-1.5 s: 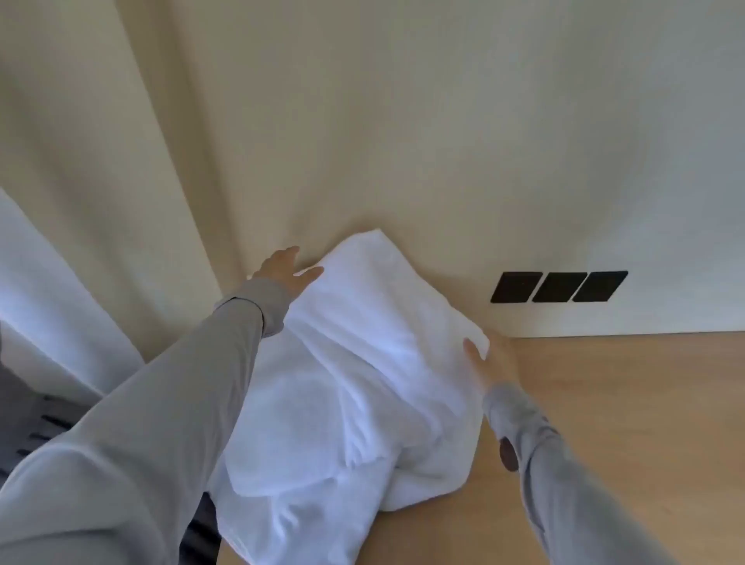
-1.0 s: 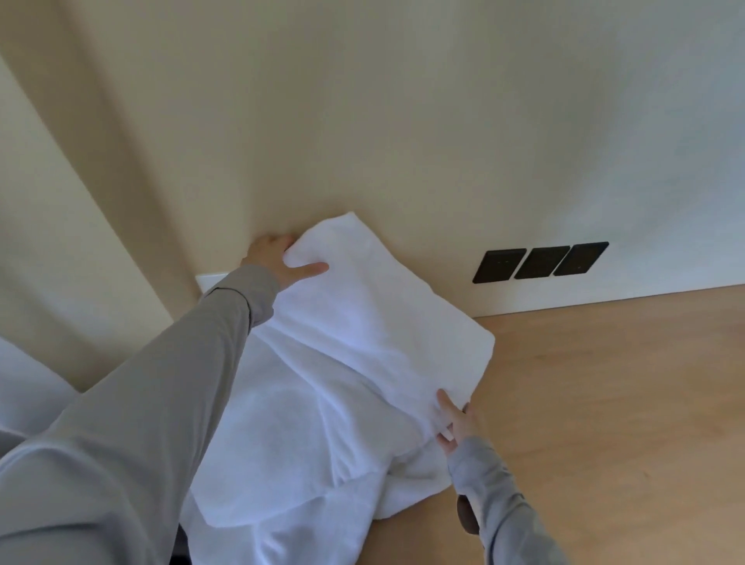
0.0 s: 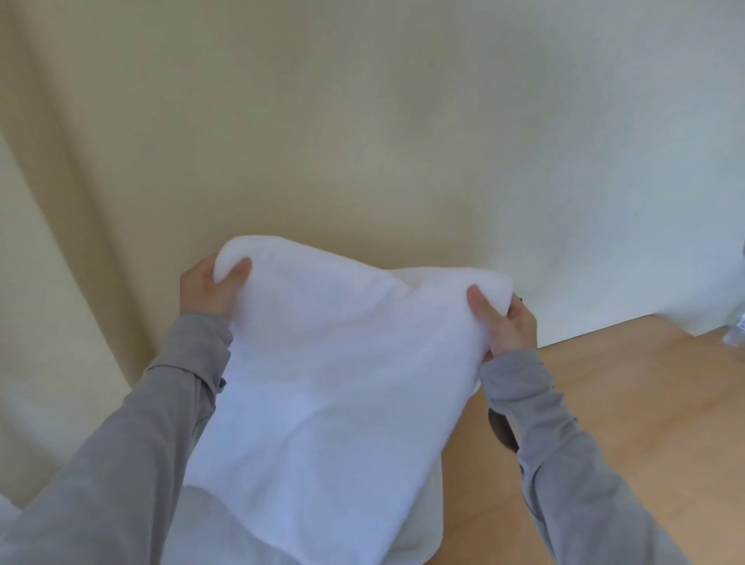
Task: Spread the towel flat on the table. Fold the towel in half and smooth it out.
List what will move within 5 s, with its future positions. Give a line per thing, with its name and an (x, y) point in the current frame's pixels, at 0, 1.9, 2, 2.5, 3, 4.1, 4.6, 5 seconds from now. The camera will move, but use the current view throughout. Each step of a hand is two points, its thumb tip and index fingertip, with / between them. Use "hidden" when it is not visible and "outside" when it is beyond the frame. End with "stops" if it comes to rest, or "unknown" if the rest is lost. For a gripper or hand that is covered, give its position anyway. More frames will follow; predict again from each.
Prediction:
white towel: (343, 384) (606, 441) (606, 439) (582, 452) (608, 419) (614, 451) (623, 427) (607, 412)
left hand: (249, 260)/(240, 253) (556, 399)/(523, 388) (548, 425)/(512, 421) (559, 458)/(535, 489) (557, 417)/(538, 424) (549, 477)/(508, 482) (506, 440)/(478, 449) (492, 442)/(478, 436)
right hand: (466, 289)/(472, 290) (698, 400)/(689, 420) (724, 406)/(714, 435) unknown

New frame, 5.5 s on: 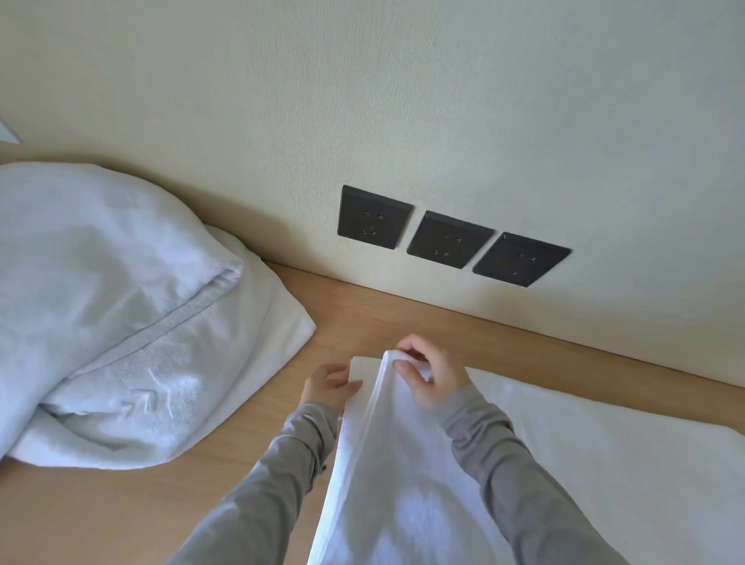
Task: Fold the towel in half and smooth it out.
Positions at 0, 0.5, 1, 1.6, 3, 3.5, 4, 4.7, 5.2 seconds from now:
white towel: (547, 478) (554, 477) (562, 481) (526, 524) (692, 540) hidden hidden hidden hidden
left hand: (357, 382)/(350, 369) (376, 375)/(372, 375) (380, 370)/(378, 363) (390, 391)/(396, 380) (659, 452)/(465, 386) unknown
right hand: (397, 359)/(396, 360) (380, 362)/(383, 349) (402, 364)/(398, 358) (428, 361)/(445, 367) outside unknown

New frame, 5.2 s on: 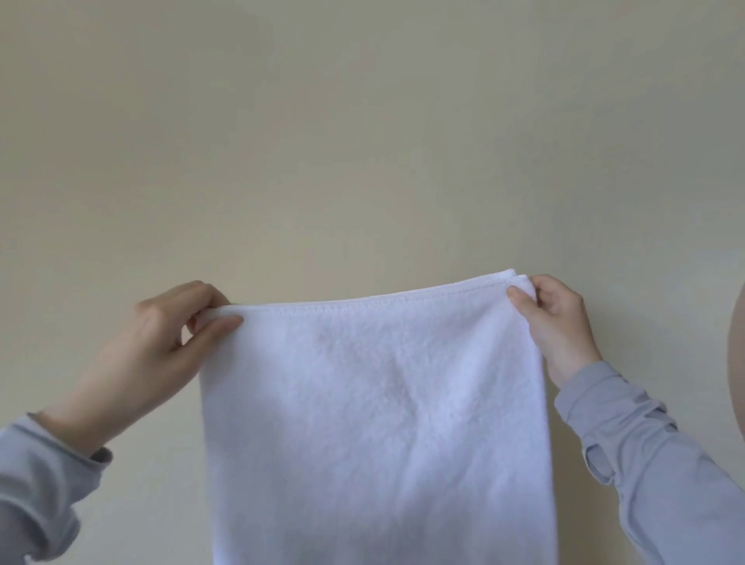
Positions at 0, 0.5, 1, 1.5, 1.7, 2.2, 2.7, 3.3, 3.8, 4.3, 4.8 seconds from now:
white towel: (378, 454) (513, 504) outside outside outside outside outside stops
left hand: (233, 315)/(225, 331) (342, 413)/(335, 418) outside outside unknown
right hand: (510, 290)/(516, 304) (547, 270)/(568, 279) (396, 504)/(399, 508) outside outside outside outside outside outside outside outside

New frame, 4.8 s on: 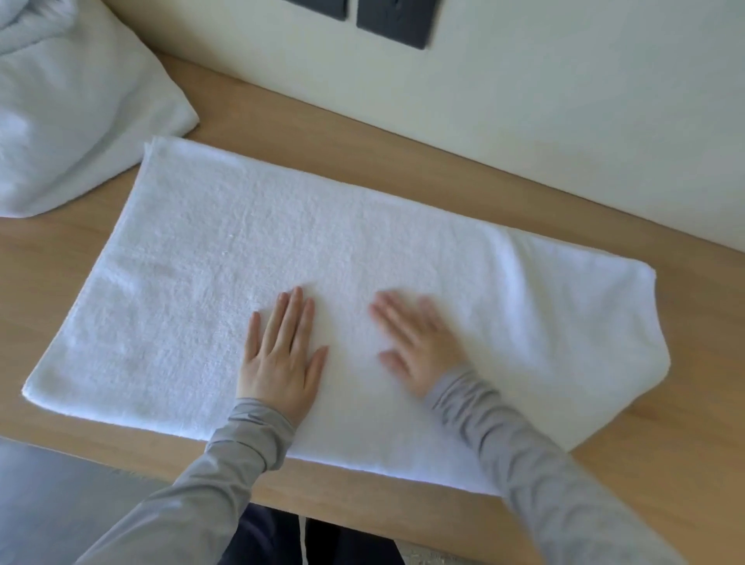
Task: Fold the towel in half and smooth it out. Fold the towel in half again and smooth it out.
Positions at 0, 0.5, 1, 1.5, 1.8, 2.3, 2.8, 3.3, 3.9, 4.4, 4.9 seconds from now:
white towel: (349, 315) (349, 315) (349, 315) (335, 317) (359, 324) (384, 335) (383, 331) (388, 336) (403, 334) stops
left hand: (321, 345)/(304, 303) (322, 344)/(305, 297) (324, 343)/(305, 298) (420, 374)/(400, 322) (478, 391)/(455, 339) (487, 406)/(454, 353) (495, 411)/(453, 359) (489, 414)/(459, 362) (476, 412)/(456, 363) (497, 396)/(463, 351) (503, 351)/(478, 308)
right hand: (384, 352)/(380, 312) (479, 271)/(505, 240) (511, 407)/(548, 380) (622, 397)/(617, 390) (615, 380)/(621, 340) (643, 407)/(658, 408) (620, 470)/(637, 472) (640, 484)/(643, 488) (491, 439)/(482, 398) (610, 358)/(619, 321) (607, 280)/(619, 249)

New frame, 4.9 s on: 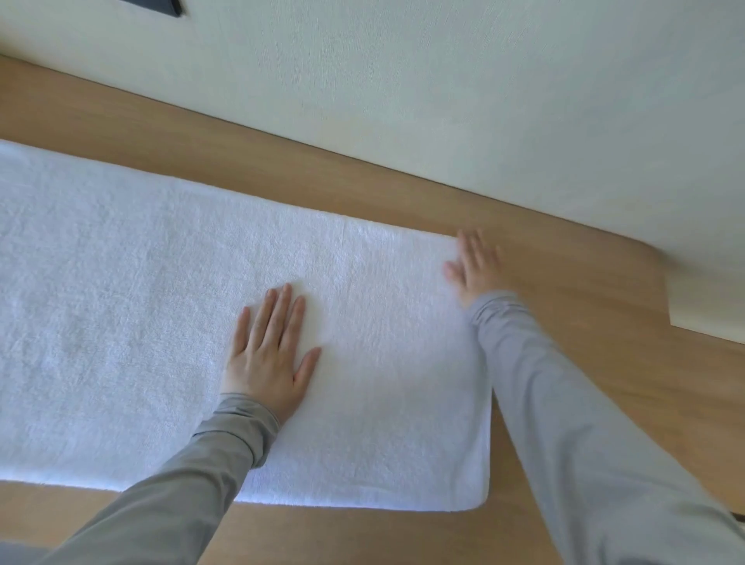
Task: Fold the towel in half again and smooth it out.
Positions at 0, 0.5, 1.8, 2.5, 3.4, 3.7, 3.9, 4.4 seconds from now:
white towel: (204, 332) (199, 335) (175, 333) (205, 325) (242, 348) (240, 356) (206, 356) (114, 357)
left hand: (314, 344)/(295, 299) (314, 342)/(296, 300) (314, 344)/(296, 295) (301, 384)/(271, 350) (429, 474)/(391, 513) (394, 486)/(390, 474) outside/(323, 498) outside
right hand: (449, 262)/(463, 230) (460, 244)/(468, 240) (439, 417)/(456, 382) (463, 257)/(464, 231) (457, 247)/(460, 229) (461, 207)/(464, 193) (428, 145)/(435, 146) (228, 60)/(227, 51)

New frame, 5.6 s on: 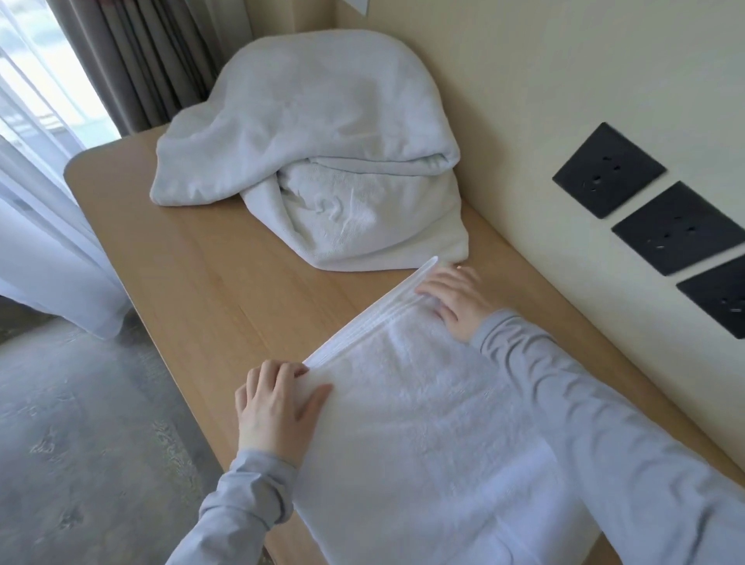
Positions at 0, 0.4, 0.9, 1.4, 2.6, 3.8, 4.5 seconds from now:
white towel: (436, 437) (434, 425) (420, 427) (430, 428) (430, 428) (426, 447) (560, 541)
left hand: (326, 385)/(303, 381) (309, 385)/(290, 397) (275, 381)/(280, 391) (363, 405)/(333, 366) (490, 546)/(433, 484) (316, 456)/(312, 481) (527, 378)/(501, 381)
right hand: (441, 302)/(422, 290) (426, 275)/(430, 269) (407, 283)/(435, 256) (406, 341)/(398, 303) (470, 502)/(458, 447) (500, 341)/(528, 331) outside

